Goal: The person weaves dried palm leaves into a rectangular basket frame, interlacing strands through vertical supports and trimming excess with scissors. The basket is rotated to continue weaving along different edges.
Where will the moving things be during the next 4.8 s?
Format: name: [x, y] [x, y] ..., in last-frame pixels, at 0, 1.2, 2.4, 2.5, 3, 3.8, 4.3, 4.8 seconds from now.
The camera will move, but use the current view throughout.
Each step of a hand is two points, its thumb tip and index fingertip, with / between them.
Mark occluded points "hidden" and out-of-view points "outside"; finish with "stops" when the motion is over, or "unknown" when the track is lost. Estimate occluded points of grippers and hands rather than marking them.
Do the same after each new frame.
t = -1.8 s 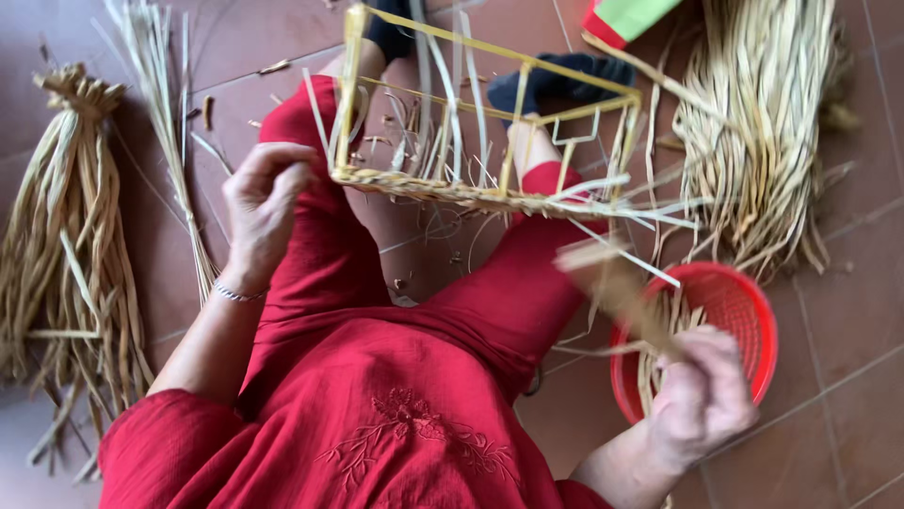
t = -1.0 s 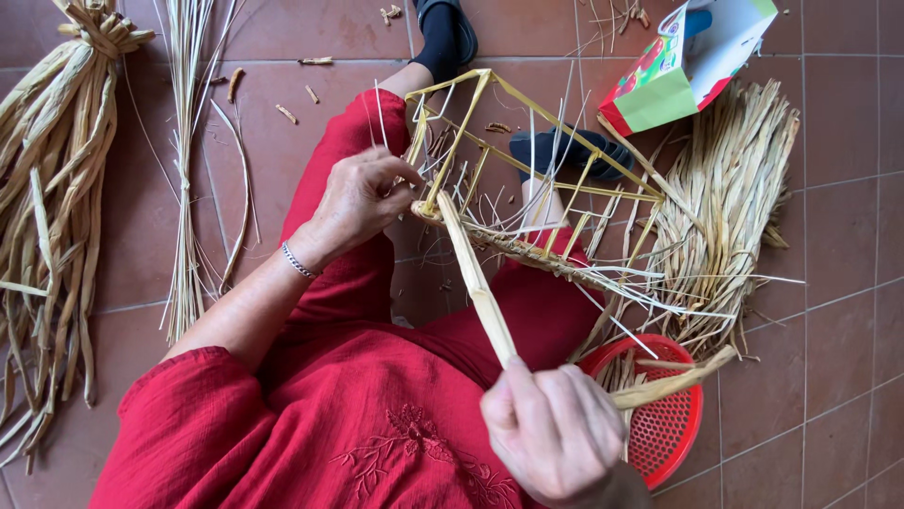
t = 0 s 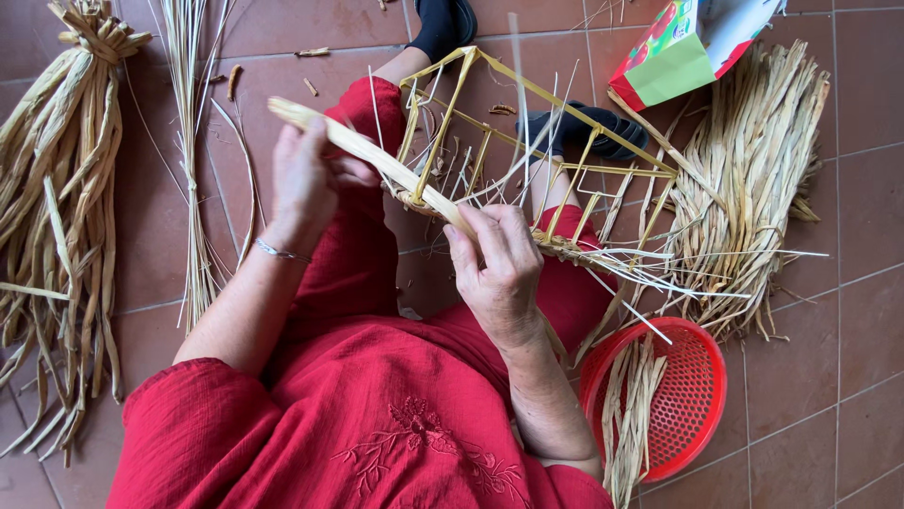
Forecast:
yellow wire basket frame with woven base: [523, 158] [529, 173] [528, 178] [529, 179] [536, 178] [539, 179] [531, 181] [522, 177]
long dried palm leaf strand: [417, 187] [518, 251] [489, 252] [488, 262] [600, 196] [554, 252] [541, 288] [503, 295]
left hand: [320, 89]/[331, 94] [432, 233]/[444, 212] [448, 217]/[465, 195] [439, 224]/[471, 202] [448, 217]/[459, 188] [463, 256]/[465, 230] [459, 210]/[445, 202] [468, 204]/[479, 158]
right hand: [454, 227]/[466, 208] [452, 252]/[448, 239] [465, 301]/[495, 264] [480, 306]/[493, 285] [485, 282]/[492, 275] [494, 245]/[510, 233] [480, 249]/[490, 251] [510, 314]/[519, 291]

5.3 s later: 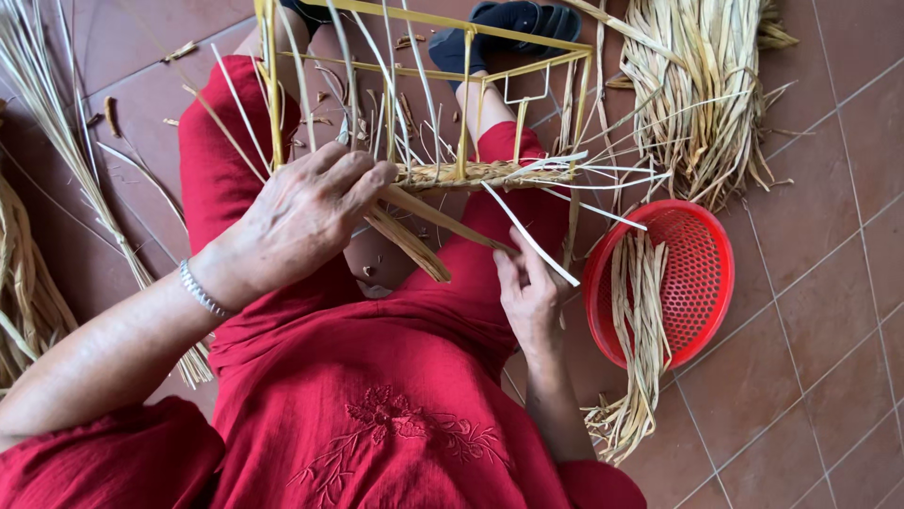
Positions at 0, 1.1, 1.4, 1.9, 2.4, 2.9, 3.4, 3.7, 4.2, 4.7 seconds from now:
long dried palm leaf strand: [459, 230] [386, 179] [430, 157] [420, 170] [408, 207] [414, 211] [427, 217] [432, 216] [430, 223] [517, 221]
left hand: [366, 208]/[389, 167] [358, 177]/[348, 154] [389, 172]/[378, 158] [378, 196]/[380, 176] [386, 154]/[378, 152] [392, 158]/[358, 67] [388, 189]/[399, 164] [382, 244]/[408, 213] [385, 201]/[388, 176] [395, 187]/[385, 156]
right hand: [504, 253]/[520, 230] [407, 175]/[414, 117] [405, 196]/[394, 182] [411, 164]/[441, 162] [419, 194]/[437, 204] [408, 145]/[407, 121] [439, 171]/[448, 168] [446, 168]/[456, 165] [449, 181]/[453, 172] [442, 185]/[439, 177]

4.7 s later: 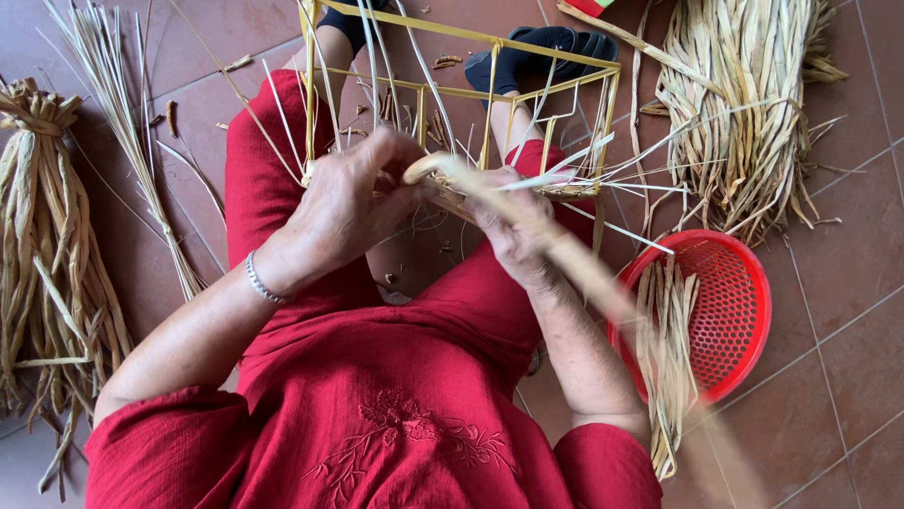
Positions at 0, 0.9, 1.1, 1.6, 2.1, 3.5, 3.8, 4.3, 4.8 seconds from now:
yellow wire basket frame with woven base: [455, 105] [424, 93] stops
long dried palm leaf strand: [544, 238] [555, 155] [554, 163] [499, 246] [461, 198] [430, 144] [429, 150] [435, 156] [449, 197]
left hand: [422, 196]/[415, 164] [388, 207]/[394, 190] [389, 174]/[385, 163] [394, 143]/[391, 94] [395, 189]/[419, 152] [410, 161]/[403, 141] [408, 168]/[401, 161] [410, 176]/[407, 134] [432, 177]/[420, 163]
right hand: [469, 197]/[467, 189] [416, 161]/[442, 156] [423, 171]/[446, 170] [512, 266]/[526, 248] [474, 208]/[472, 197] [422, 159]/[424, 149] [429, 163]/[424, 151] [444, 174]/[453, 163] [458, 167]/[464, 143]

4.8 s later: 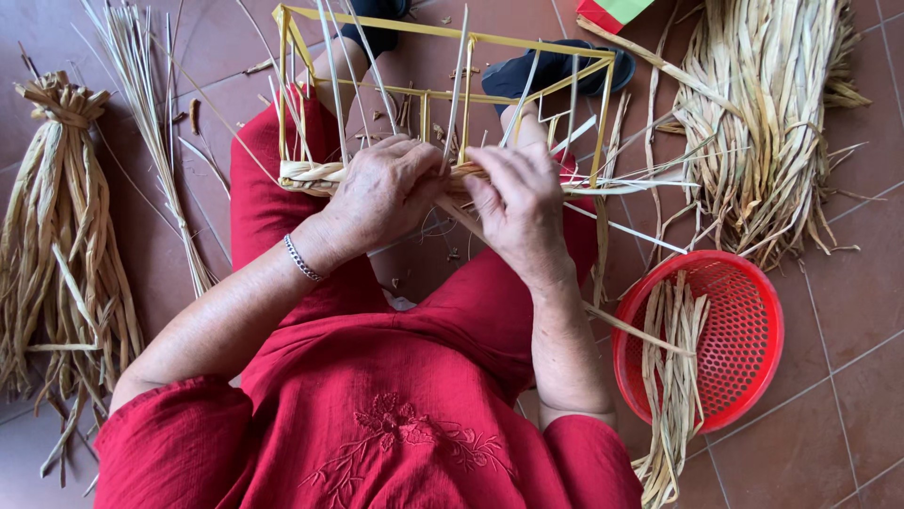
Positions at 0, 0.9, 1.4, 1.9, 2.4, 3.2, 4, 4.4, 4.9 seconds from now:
yellow wire basket frame with woven base: [441, 107] [443, 115] [450, 147] [439, 132] [453, 129] [453, 129] [452, 117] [437, 124] [429, 129]
long dried palm leaf strand: [455, 205] [468, 237] [422, 251] [395, 243] [441, 221] [441, 221] [439, 189] [441, 204] [471, 246]
dried palm leaf strand: hidden hidden hidden [632, 336] [663, 325] [491, 235] [559, 224] [555, 225] [521, 220]
left hand: [440, 185]/[429, 171] [451, 148]/[464, 71] [324, 230]/[329, 223] [291, 217]/[297, 211] [426, 306]/[444, 258] [435, 232]/[434, 189] [422, 227]/[426, 214] [428, 174]/[422, 168] [425, 202]/[450, 174]
right hand: [466, 176]/[473, 153] [614, 254]/[618, 248] [645, 353]/[651, 346] [623, 369]/[626, 358] [665, 358]/[679, 361] [495, 236]/[503, 221] [455, 189]/[479, 198] [469, 205]/[479, 198] [461, 265]/[452, 262]

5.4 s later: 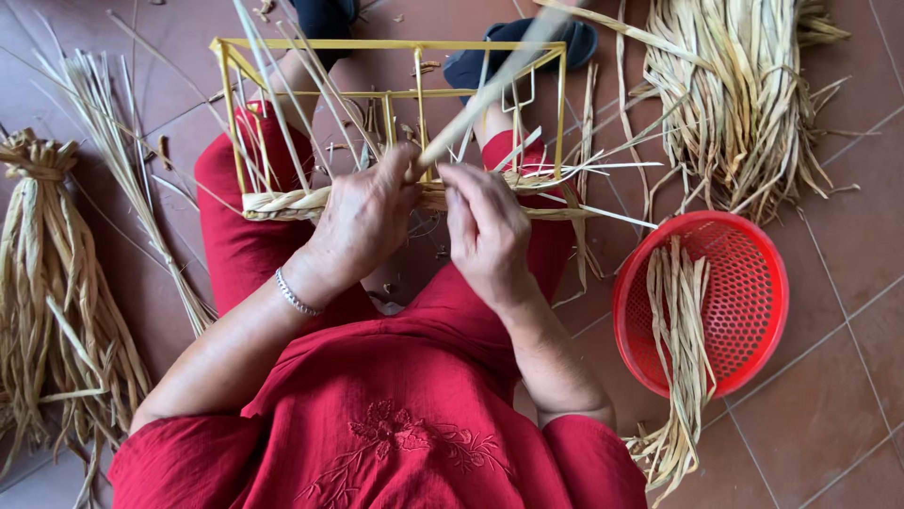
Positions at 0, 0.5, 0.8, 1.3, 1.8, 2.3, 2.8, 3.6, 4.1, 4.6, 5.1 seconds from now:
long dried palm leaf strand: [318, 202] [312, 199] [302, 202] [312, 201] [309, 199] [307, 203] [300, 197] [321, 196] [305, 192] [305, 186] [323, 180]
dried palm leaf strand: [534, 213] [470, 205] [467, 210] [446, 212] [452, 272] [454, 265] [457, 266] [529, 247] [517, 175] [517, 146] [562, 196]
left hand: [411, 191]/[410, 151] [438, 172]/[408, 171] [431, 211]/[411, 166] [406, 212]/[424, 175] [413, 213]/[422, 188] [403, 218]/[425, 180] [403, 211]/[422, 176] [433, 219]/[445, 186] [434, 195]/[434, 174] [426, 161]/[419, 139] [451, 195]/[452, 172]
right hand: [455, 189]/[451, 168] [424, 122]/[421, 78] [424, 118]/[416, 108] [453, 174]/[458, 175] [467, 224]/[469, 212] [488, 205]/[493, 202] [501, 215]/[490, 216] [541, 253]/[554, 239] [466, 169]/[474, 133] [477, 189]/[471, 177] [480, 179]/[473, 150]

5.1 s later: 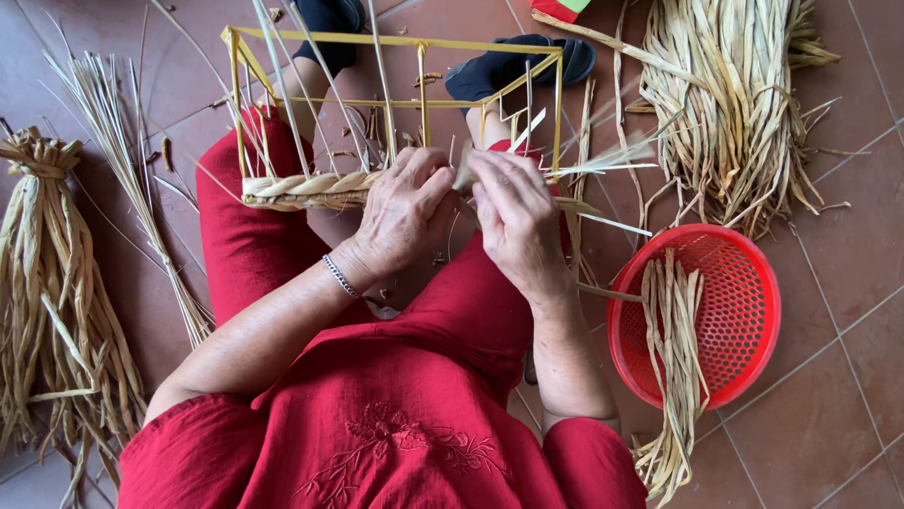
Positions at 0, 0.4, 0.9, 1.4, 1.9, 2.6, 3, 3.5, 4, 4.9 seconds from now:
long dried palm leaf strand: [325, 184] [318, 193] [319, 198] [320, 193] [317, 196] [309, 197] [318, 199] [319, 198] [292, 193] [326, 163]
dried palm leaf strand: [558, 205] [567, 218] [463, 235] [483, 234] [511, 246] [510, 235] [551, 208] [542, 197] [502, 193] [476, 231]
left hand: [449, 202]/[452, 180] [439, 207]/[438, 192] [446, 156]/[442, 148] [461, 184]/[465, 164] [459, 182]/[455, 177] [456, 198]/[473, 178] [466, 227]/[469, 199] [456, 214]/[461, 195] [423, 189]/[415, 123] [230, 93]/[253, 79]
right hand: [479, 187]/[472, 158] [457, 179]/[472, 182] [470, 214]/[474, 203] [466, 236]/[479, 213] [486, 163]/[479, 156] [501, 237]/[514, 225] [505, 198]/[521, 188] [481, 184]/[506, 187] [518, 195]/[559, 195] [492, 240]/[524, 242]

